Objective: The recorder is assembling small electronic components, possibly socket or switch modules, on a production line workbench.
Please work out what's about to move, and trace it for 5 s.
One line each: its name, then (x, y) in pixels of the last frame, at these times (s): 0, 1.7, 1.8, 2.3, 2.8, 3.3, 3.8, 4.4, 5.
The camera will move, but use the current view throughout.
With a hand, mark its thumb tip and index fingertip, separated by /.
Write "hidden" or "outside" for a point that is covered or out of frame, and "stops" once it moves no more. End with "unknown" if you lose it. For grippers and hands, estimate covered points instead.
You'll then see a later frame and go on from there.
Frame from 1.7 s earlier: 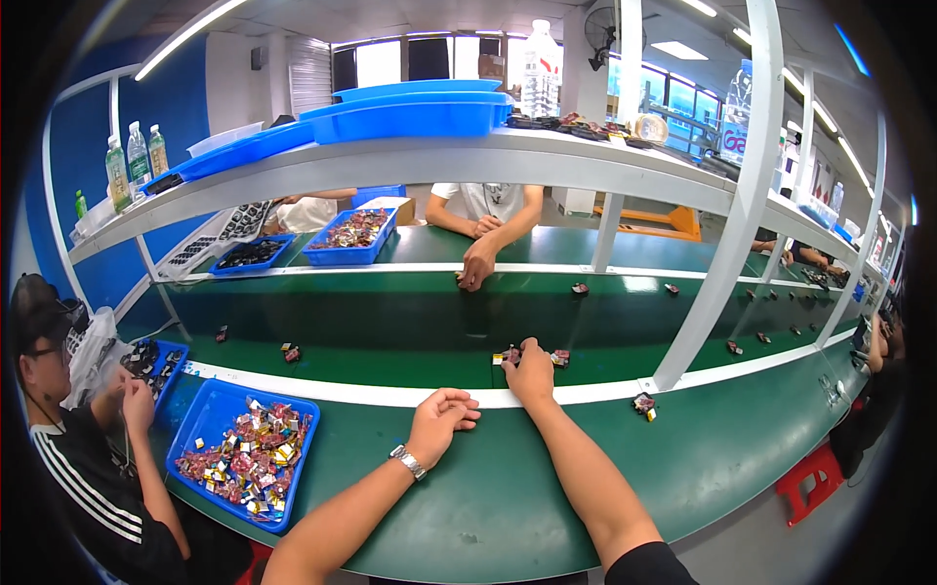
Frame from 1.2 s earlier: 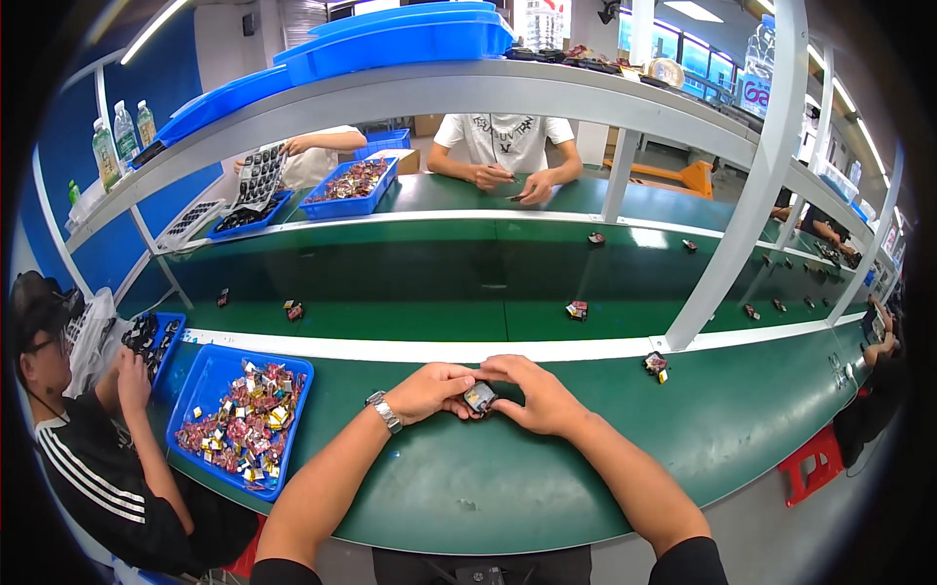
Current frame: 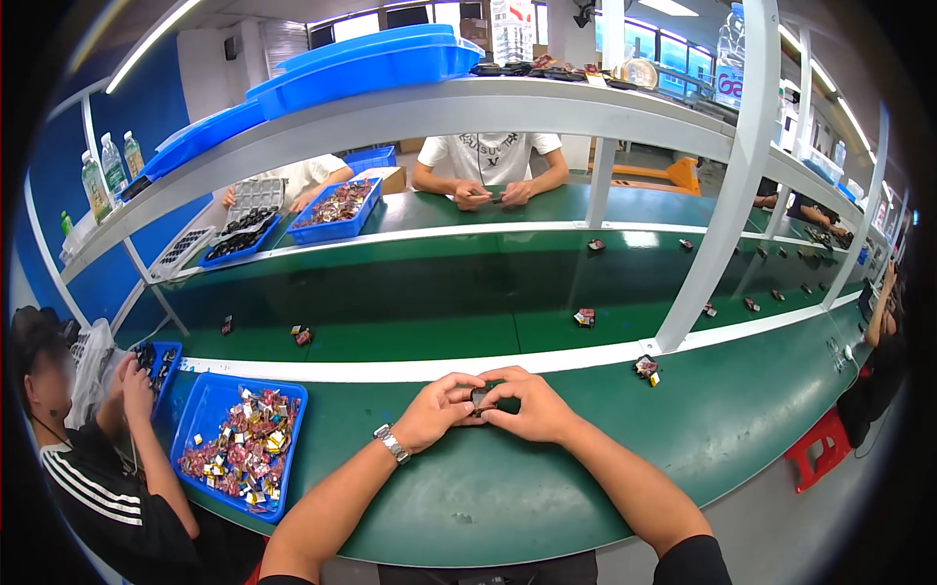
left hand: (470, 406)/(482, 385) (464, 391)/(468, 375) (463, 391)/(468, 375) (461, 388)/(466, 370) (465, 393)/(469, 376) stops
right hand: (490, 415)/(485, 407) (480, 405)/(472, 389) (480, 405)/(473, 389) (491, 395)/(493, 380) (485, 396)/(488, 385) (481, 395)/(487, 384) (480, 400)/(486, 389) (480, 400)/(484, 390) (487, 393)/(489, 387)

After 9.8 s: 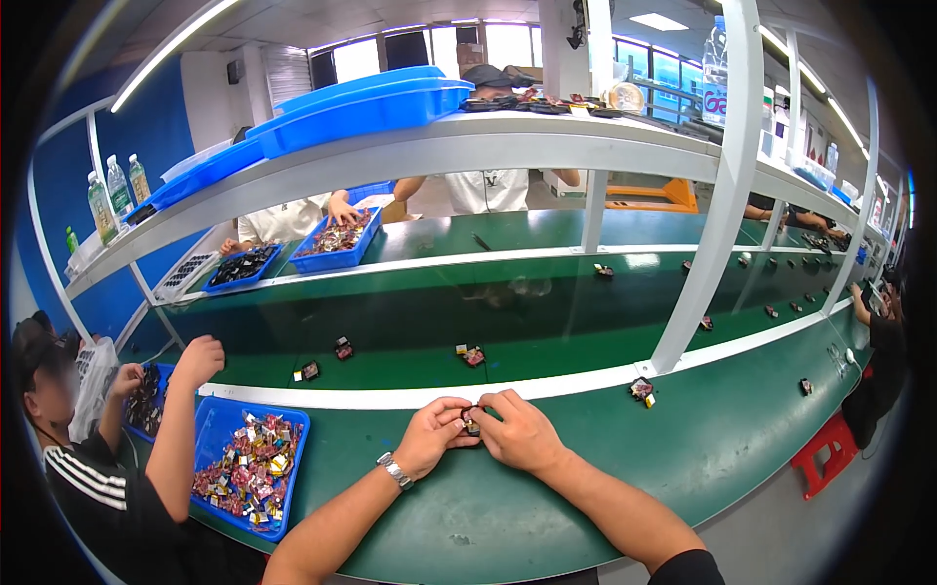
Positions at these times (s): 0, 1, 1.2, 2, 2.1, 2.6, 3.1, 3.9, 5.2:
black module with red circuit board: (471, 420) (484, 416) (476, 420) (481, 434) (484, 436) (480, 430) (481, 420) (485, 419) (476, 413)
left hand: (463, 420)/(469, 405) (461, 422)/(470, 406) (464, 422)/(469, 405) (472, 432)/(480, 427) (471, 432)/(478, 429) (467, 423)/(473, 423) (468, 426)/(474, 412) (466, 426)/(471, 414) (460, 419)/(465, 405)

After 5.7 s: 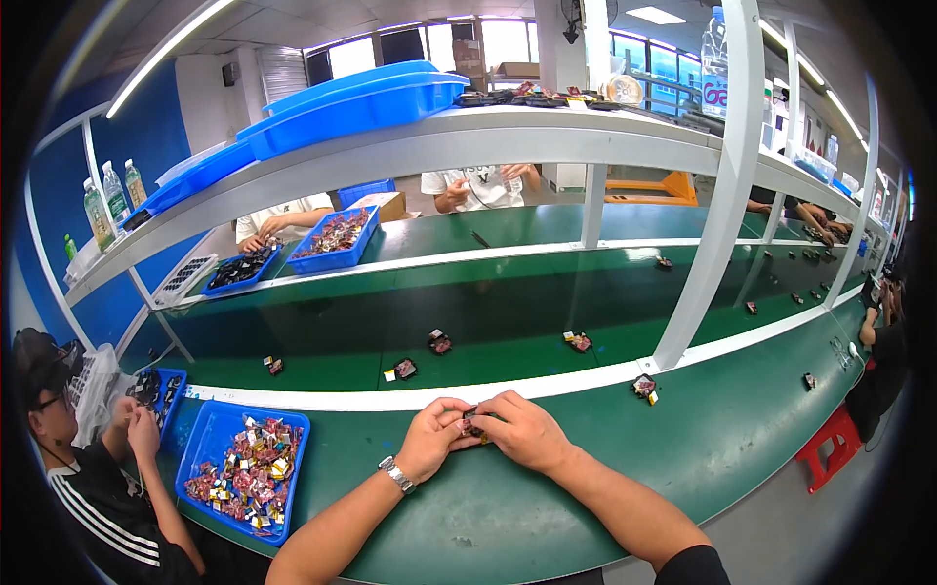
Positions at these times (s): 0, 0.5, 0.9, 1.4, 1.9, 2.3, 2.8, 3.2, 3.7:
black module with red circuit board: (473, 423) (473, 423) (477, 419) (612, 307) (648, 320) stops
black module with red circuit board: (580, 342) (580, 342) (580, 342) (580, 342) (621, 331) (474, 437) (453, 421) (461, 427) (483, 423)
right hand: (488, 431)/(479, 422) (489, 429)/(480, 422) (477, 435)/(472, 416) (607, 317)/(610, 311) (591, 349)/(605, 322) (489, 444)/(471, 399) (479, 426)/(475, 414) (485, 427)/(482, 418) (477, 438)/(477, 428)

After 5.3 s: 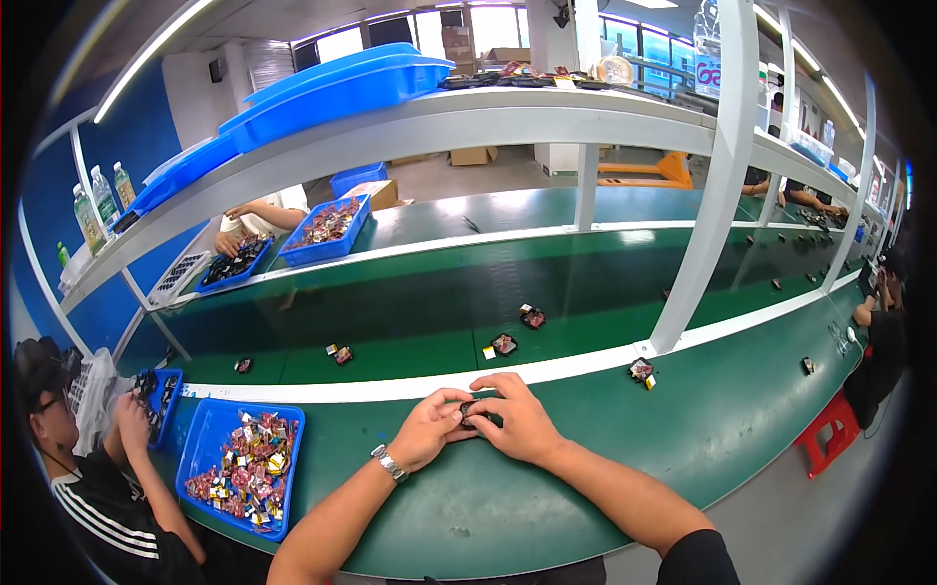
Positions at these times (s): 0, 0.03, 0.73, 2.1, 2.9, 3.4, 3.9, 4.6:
black module with red circuit board: (470, 414) (471, 413) (469, 409) (461, 407) (452, 401) (536, 326) stops
black module with red circuit board: (533, 317) (533, 317) (533, 317) (533, 317) (533, 317) (533, 317) (562, 333) (494, 483)
black module with red circuit board: (504, 345) (504, 345) (504, 345) (504, 345) (504, 345) hidden hidden (593, 326)
left hand: (463, 414)/(470, 400) (462, 412)/(469, 399) (457, 409)/(461, 397) (459, 408)/(463, 392) (452, 401)/(455, 381) (447, 395)/(451, 374) (457, 402)/(465, 384) (463, 409)/(472, 392)
right hand: (476, 423)/(474, 416) (475, 421)/(474, 414) (471, 421)/(463, 411) (474, 416)/(470, 406) (460, 408)/(459, 390) (534, 313)/(543, 295) (576, 349)/(578, 326) (587, 336)/(598, 322)

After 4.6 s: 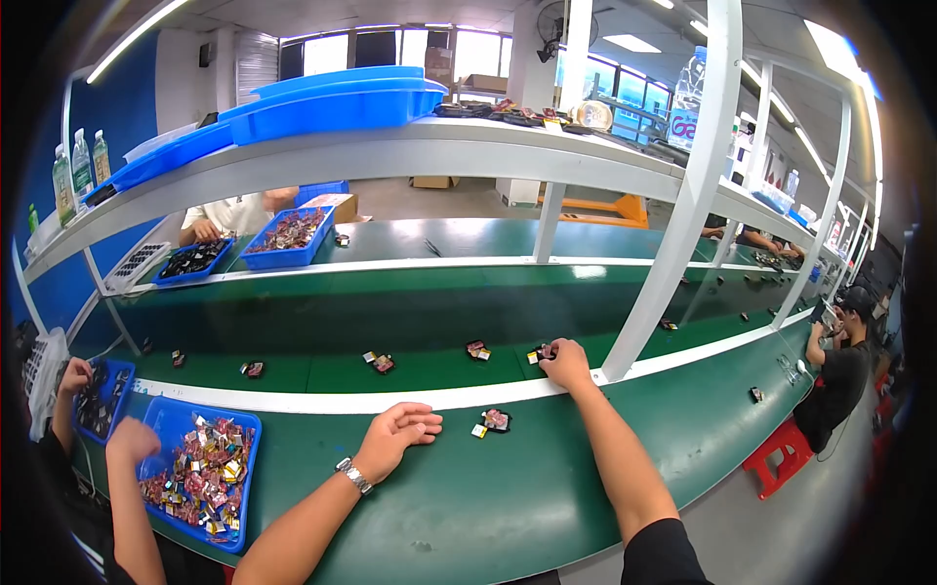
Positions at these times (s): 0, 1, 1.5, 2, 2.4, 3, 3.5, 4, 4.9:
black module with red circuit board: (548, 352) (421, 435) (428, 425) (430, 428) (434, 429) (441, 424) (445, 418) (453, 417) (435, 425)
right hand: (539, 362)/(549, 350) (449, 445)/(431, 414) (441, 447)/(437, 433) (440, 441)/(439, 435) (438, 446)/(438, 440) (433, 441)/(432, 433) (430, 439)/(423, 427) stops

